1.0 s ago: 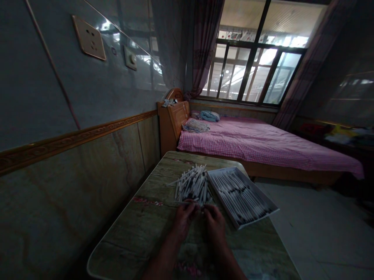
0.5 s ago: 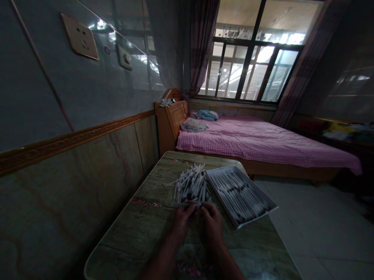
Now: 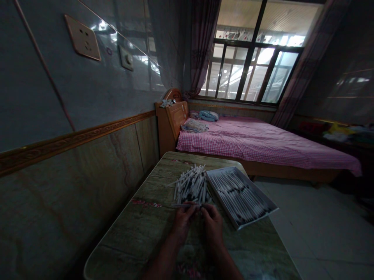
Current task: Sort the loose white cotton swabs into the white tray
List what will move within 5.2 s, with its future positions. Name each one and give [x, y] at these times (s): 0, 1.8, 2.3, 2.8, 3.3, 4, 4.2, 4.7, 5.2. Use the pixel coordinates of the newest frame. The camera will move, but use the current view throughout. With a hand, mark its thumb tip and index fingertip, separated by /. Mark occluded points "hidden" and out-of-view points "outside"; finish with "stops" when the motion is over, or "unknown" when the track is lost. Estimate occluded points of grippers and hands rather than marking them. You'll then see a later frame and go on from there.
white cotton swab: [186, 205] [191, 206] [192, 206] [233, 200] [231, 196] hidden hidden hidden hidden
left hand: [195, 206]/[194, 204] [204, 212]/[200, 213] [204, 212]/[200, 212] [205, 212]/[204, 215] [202, 209]/[203, 214] [182, 201]/[182, 201] [184, 203]/[183, 201] [191, 202]/[192, 203] [188, 200]/[188, 205]
right hand: [202, 208]/[201, 206] [206, 213]/[203, 221] [204, 213]/[202, 221] [238, 203]/[238, 213] [236, 202]/[237, 212] [211, 214]/[205, 204] [204, 202]/[202, 192] [205, 203]/[200, 195] [212, 197]/[209, 196]

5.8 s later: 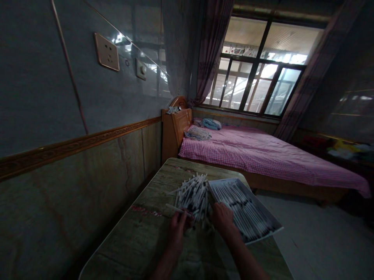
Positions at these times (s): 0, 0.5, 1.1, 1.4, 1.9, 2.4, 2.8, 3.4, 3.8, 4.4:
white cotton swab: [178, 209] [177, 212] [178, 211] [184, 211] [185, 211] [187, 214] [188, 215] stops
left hand: [187, 210]/[186, 212] [184, 209]/[183, 213] [182, 210]/[182, 214] [191, 213]/[191, 215] [184, 209]/[182, 211] [194, 216]/[191, 214] [198, 220]/[194, 217] stops
right hand: [217, 212]/[214, 211] [206, 230]/[200, 230] [203, 235]/[198, 236] [207, 227]/[200, 228] [197, 228]/[194, 228] [204, 225]/[201, 225] [205, 225]/[201, 222] stops

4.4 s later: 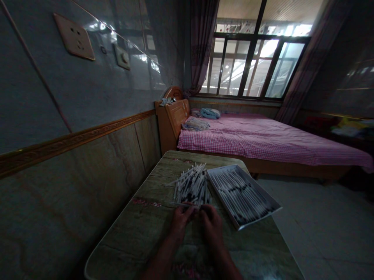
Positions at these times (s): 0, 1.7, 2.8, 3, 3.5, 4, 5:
white cotton swab: [186, 205] [187, 206] [188, 206] [204, 201] [209, 203] [209, 202] [204, 205]
left hand: [194, 206]/[192, 205] [199, 210]/[196, 211] [199, 211]/[195, 212] [194, 203]/[194, 201] [196, 198]/[200, 195] unknown

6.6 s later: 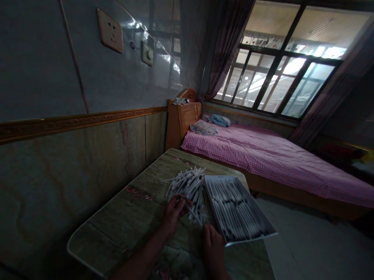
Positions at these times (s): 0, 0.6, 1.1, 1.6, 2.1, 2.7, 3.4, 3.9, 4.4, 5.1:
white cotton swab: [194, 215] [228, 198] hidden hidden hidden hidden hidden hidden hidden hidden
left hand: [185, 200]/[182, 198] [171, 193]/[174, 192] [171, 194]/[175, 194] [171, 196]/[174, 193] [170, 210]/[173, 204] [171, 210]/[173, 205] [172, 210]/[176, 204] [190, 200]/[195, 195] [187, 195]/[192, 195] [177, 196]/[180, 192]
right hand: [204, 225]/[200, 236] [233, 201]/[229, 208] [223, 194]/[223, 201] [205, 236]/[199, 229] [192, 235]/[194, 219] [194, 234]/[195, 219] [197, 220]/[200, 209] [196, 221]/[199, 210] [197, 222]/[197, 213] [201, 222]/[198, 217]

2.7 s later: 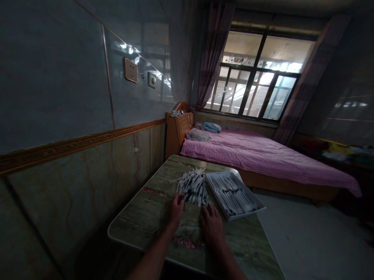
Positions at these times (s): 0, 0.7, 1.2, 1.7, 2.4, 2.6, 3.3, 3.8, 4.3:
left hand: [184, 200]/[184, 197] [184, 201]/[187, 195] [196, 193]/[200, 189] [195, 188]/[198, 188] [187, 189]/[189, 186] [186, 191]/[188, 188] [189, 191]/[191, 188] stops
right hand: [204, 216]/[203, 206] [204, 206]/[206, 198] [204, 207]/[205, 200] [205, 207]/[204, 202] [208, 207]/[205, 205] [210, 205]/[207, 204] [209, 201]/[209, 198] [203, 206]/[199, 205] [203, 210]/[200, 208]

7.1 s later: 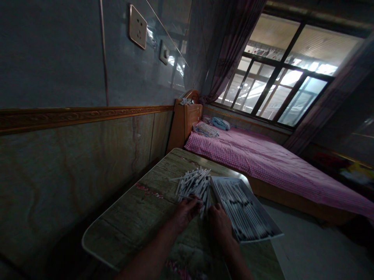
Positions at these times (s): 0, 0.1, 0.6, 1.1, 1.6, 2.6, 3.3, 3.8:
right hand: [215, 214]/[210, 215] [215, 213]/[210, 212] [209, 209]/[208, 207] [209, 209]/[209, 204] [210, 210]/[209, 208] stops

